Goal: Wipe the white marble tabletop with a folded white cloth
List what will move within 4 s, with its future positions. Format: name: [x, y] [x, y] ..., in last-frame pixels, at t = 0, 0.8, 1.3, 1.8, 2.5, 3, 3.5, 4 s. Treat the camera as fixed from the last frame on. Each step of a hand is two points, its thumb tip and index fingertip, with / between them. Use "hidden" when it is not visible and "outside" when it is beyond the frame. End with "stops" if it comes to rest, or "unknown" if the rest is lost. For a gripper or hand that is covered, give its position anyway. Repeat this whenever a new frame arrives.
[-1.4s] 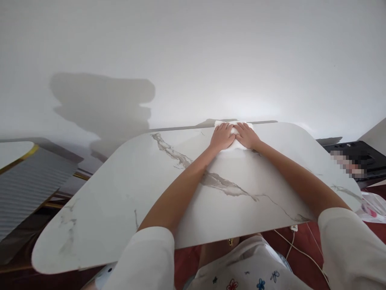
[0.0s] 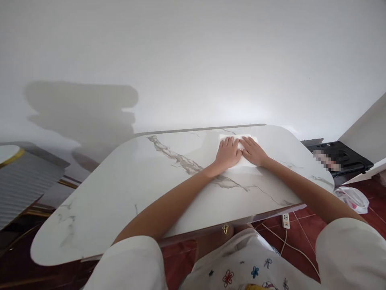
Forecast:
folded white cloth: [239, 151] [255, 186] [251, 152] [241, 133] [246, 131] [251, 143] [254, 164] [267, 186]
left hand: [237, 149]/[239, 141] [254, 187]/[252, 168] [250, 151]/[250, 144] [241, 132]/[242, 128] [248, 128]/[248, 125] [250, 141]/[250, 135] [252, 163]/[252, 152] [266, 186]/[264, 168]
right hand: [242, 150]/[238, 140] [257, 187]/[252, 169] [254, 151]/[249, 141] [244, 132]/[241, 126] [249, 128]/[246, 123] [252, 140]/[248, 133] [256, 163]/[251, 151] [268, 186]/[262, 168]

